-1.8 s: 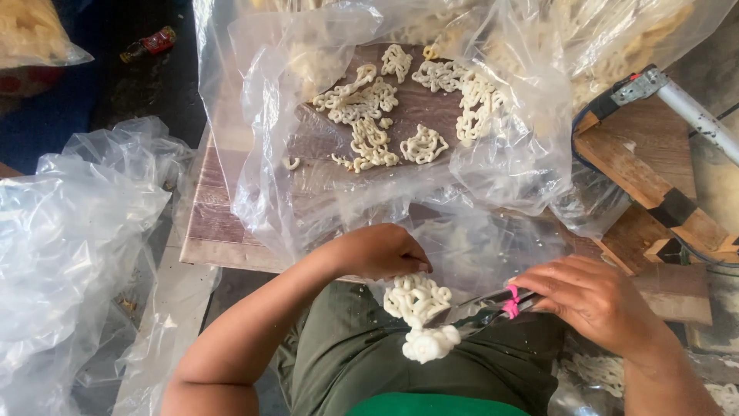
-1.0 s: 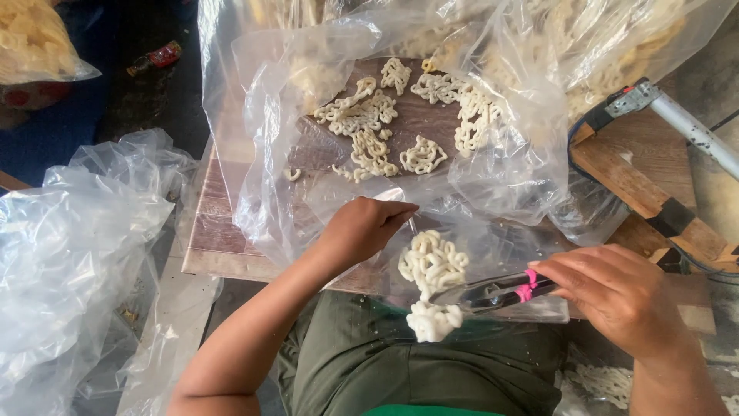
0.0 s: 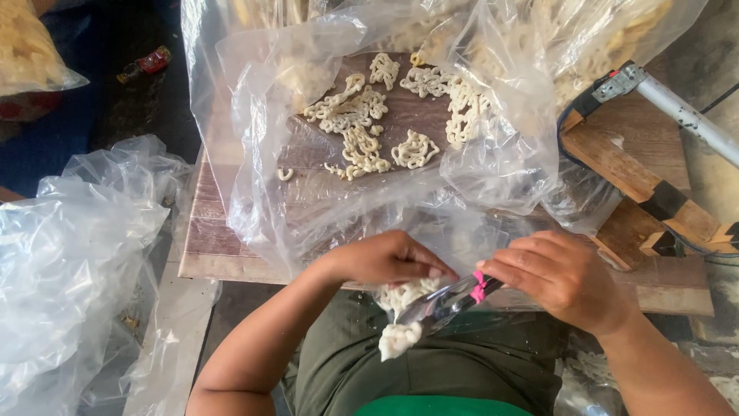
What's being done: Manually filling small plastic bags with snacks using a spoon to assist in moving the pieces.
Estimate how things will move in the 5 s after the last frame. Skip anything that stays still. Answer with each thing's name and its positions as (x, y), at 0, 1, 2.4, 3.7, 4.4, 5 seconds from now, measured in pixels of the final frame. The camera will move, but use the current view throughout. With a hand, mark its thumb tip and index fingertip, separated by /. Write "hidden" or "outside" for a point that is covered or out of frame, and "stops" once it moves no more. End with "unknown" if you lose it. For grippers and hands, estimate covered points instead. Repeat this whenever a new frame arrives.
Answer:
metal tongs with pink band: (455, 299) (456, 281) (447, 229) (448, 270) (471, 285) (547, 260)
small clear plastic bag: (410, 289) (379, 229) (330, 198) (384, 201) (418, 267) (483, 270)
white curly cracker cluster: (404, 314) (408, 248) (330, 198) (375, 192) hidden hidden
white curly cracker piece: (360, 148) (360, 148) (360, 148) (399, 222) hidden hidden
left hand: (432, 279)/(446, 280) (400, 233)/(404, 209) (322, 232)/(335, 215) (429, 251)/(435, 220) (413, 284)/(425, 245) (495, 294)/(482, 238)
right hand: (499, 273)/(482, 264) (491, 312)/(487, 292) (478, 247)/(467, 217) (470, 294)/(457, 289) (509, 308)/(506, 278) (514, 279)/(524, 248)

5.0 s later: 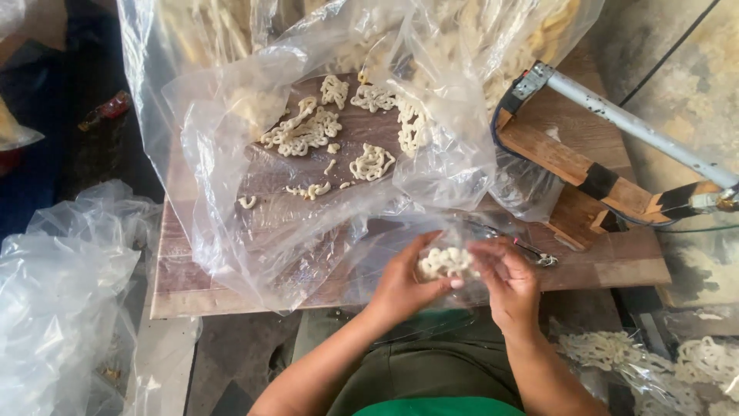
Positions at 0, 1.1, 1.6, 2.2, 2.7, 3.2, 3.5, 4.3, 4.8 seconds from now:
small clear plastic bag: (446, 263) (498, 269) (554, 201) (564, 188) (571, 215) (529, 276) (525, 257) outside hidden
left hand: (459, 285)/(442, 233) (474, 238)/(487, 219) (554, 162)/(553, 156) (567, 115)/(563, 120) (568, 170)/(560, 170) (518, 245)/(520, 243) (480, 226)/(480, 225) (512, 296)/(503, 251) (425, 295)/(424, 267)
right hand: (474, 268)/(481, 238) (570, 255)/(566, 241) (618, 201)/(615, 200) (668, 172)/(659, 175) (669, 198)/(689, 195) (566, 245)/(575, 246) (556, 274)/(581, 247) outside (522, 287)/(550, 265)

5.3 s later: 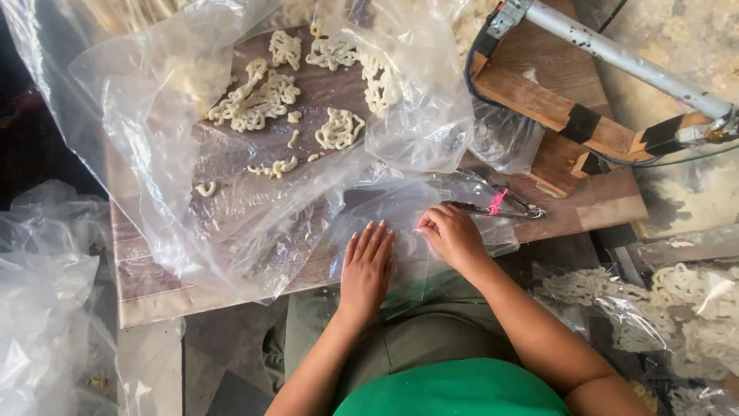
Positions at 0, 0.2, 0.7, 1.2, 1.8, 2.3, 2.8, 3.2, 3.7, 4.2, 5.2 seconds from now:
metal tongs with pink band: (491, 201) (491, 201) (491, 201) (491, 201) (491, 201) (491, 201) (491, 201) (491, 201) (491, 201) (491, 201) (376, 165)
small clear plastic bag: (406, 245) (406, 245) (409, 243) (415, 242) (393, 236) (402, 271) (384, 263) (351, 265) (384, 250) (405, 276) (334, 232)
left hand: (393, 256)/(393, 230) (394, 254)/(391, 228) (397, 249)/(392, 228) (399, 232)/(395, 224) (299, 251)/(304, 255) (400, 292)/(389, 282) (314, 264)/(326, 274) (294, 277)/(310, 285) (392, 298)/(389, 301) (405, 292)/(384, 271) (339, 240)/(339, 227)
right hand: (418, 235)/(422, 226) (413, 244)/(418, 235) (418, 238)/(418, 226) (425, 223)/(426, 222) (480, 193)/(468, 184) (415, 283)/(418, 250) (440, 256)/(432, 250) (389, 257)/(384, 218) (402, 282)/(408, 277) (413, 279)/(422, 271) (405, 182)/(389, 142)

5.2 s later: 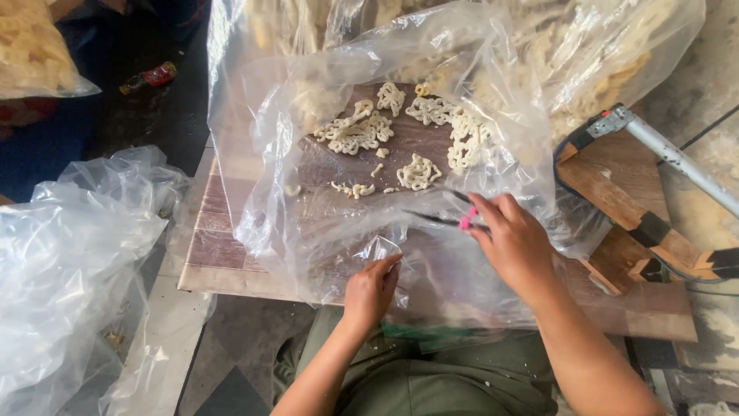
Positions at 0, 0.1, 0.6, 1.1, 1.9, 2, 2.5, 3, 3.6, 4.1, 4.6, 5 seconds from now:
metal tongs with pink band: (454, 213) (437, 170) (385, 148) (490, 226) (426, 231) (429, 227) (408, 170) (483, 207) (473, 216) (472, 212) (532, 235) (548, 249)
small clear plastic bag: (383, 263) (391, 269) (387, 277) (381, 271) (380, 265) (382, 264) (385, 264) (394, 263) (390, 259) (418, 240) (435, 235) (434, 236)
long white curly cracker piece: (344, 121) (344, 121) (345, 147) (431, 232) (387, 255) (385, 254) (386, 251) hidden hidden hidden hidden hidden
white curly cracker cluster: (363, 134) (363, 134) (363, 134) (363, 134) (363, 134) (363, 134) (372, 178) (431, 218) (445, 213) (448, 198) (467, 233) (457, 241)
left hand: (397, 270)/(400, 259) (400, 274)/(403, 263) (384, 269)/(391, 261) (384, 242)/(394, 238) (364, 237)/(375, 226) (363, 239)/(374, 228) (372, 248)/(374, 244) (391, 233)/(393, 236) (406, 211)/(422, 205) (406, 207)/(417, 193) (428, 226)/(434, 202) (424, 237)/(425, 206)
right hand: (472, 235)/(469, 196) (445, 191)/(441, 155) (403, 150)/(404, 145) (530, 232)/(510, 207) (461, 232)/(431, 203) (466, 227)/(434, 201) (435, 167)/(421, 160) (521, 205)/(498, 190) (502, 220)/(477, 205) (502, 221)/(482, 209) (566, 247)/(553, 218) (554, 284)/(561, 244)

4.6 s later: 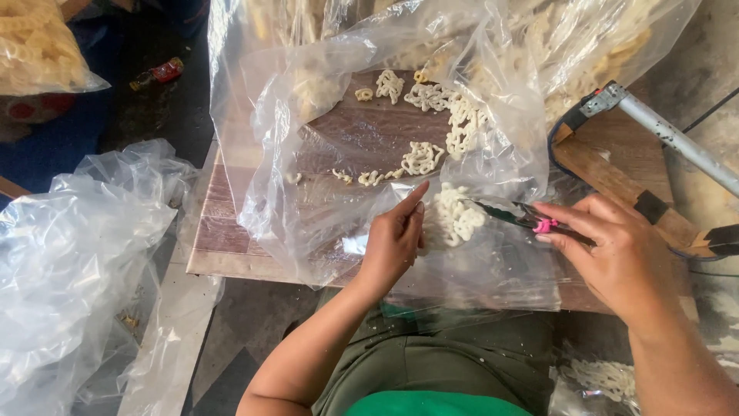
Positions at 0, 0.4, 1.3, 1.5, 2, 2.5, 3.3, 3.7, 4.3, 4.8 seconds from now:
metal tongs with pink band: (525, 218) (544, 234) (545, 276) stops
small clear plastic bag: (427, 220) (427, 220) (460, 233) (452, 237) (429, 246) (464, 295) (506, 298) (529, 281) (565, 259) (612, 213)
left hand: (420, 210)/(427, 186) (416, 221)/(418, 191) (478, 268)/(499, 233) (487, 278)/(510, 241) (489, 284)/(499, 245) (492, 261)/(506, 227) (500, 316)/(509, 279) (512, 256)/(525, 250) (551, 239)/(566, 229) (617, 151)/(614, 158)
right hand: (559, 230)/(546, 201) (549, 268)/(556, 228) (494, 278)/(500, 271) (486, 282)/(494, 275) (485, 277)/(486, 279) (478, 288)/(489, 288) (580, 289)/(576, 272) (570, 270)/(561, 259) (618, 264)/(615, 249) (708, 217)/(700, 217)

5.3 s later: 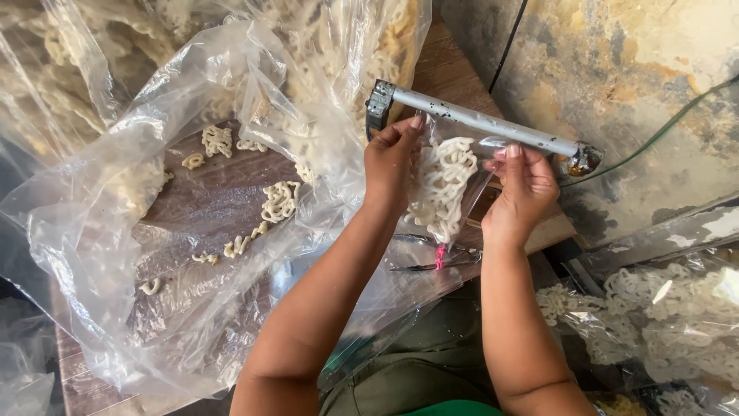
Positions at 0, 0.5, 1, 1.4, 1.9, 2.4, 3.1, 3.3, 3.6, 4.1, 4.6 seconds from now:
small clear plastic bag: (447, 179) (396, 239) (395, 277) (466, 297) outside hidden hidden hidden hidden hidden hidden
left hand: (419, 122)/(422, 126) (354, 225)/(362, 229) (407, 288)/(375, 242) (469, 308)/(440, 264) (448, 311)/(452, 275) (379, 331)/(367, 295) (353, 329)/(347, 293) (343, 313)/(332, 285) (340, 300)/(330, 295) (336, 300)/(328, 293) (336, 294)/(328, 270)
right hand: (518, 150)/(512, 151) (478, 210)/(457, 216) (402, 309)/(430, 253) (475, 321)/(505, 277) outside (695, 261)/outside (369, 306)/(360, 294) (365, 293)/(353, 266) (360, 288)/(354, 259) (346, 267)/(352, 253) (342, 276)/(331, 262)

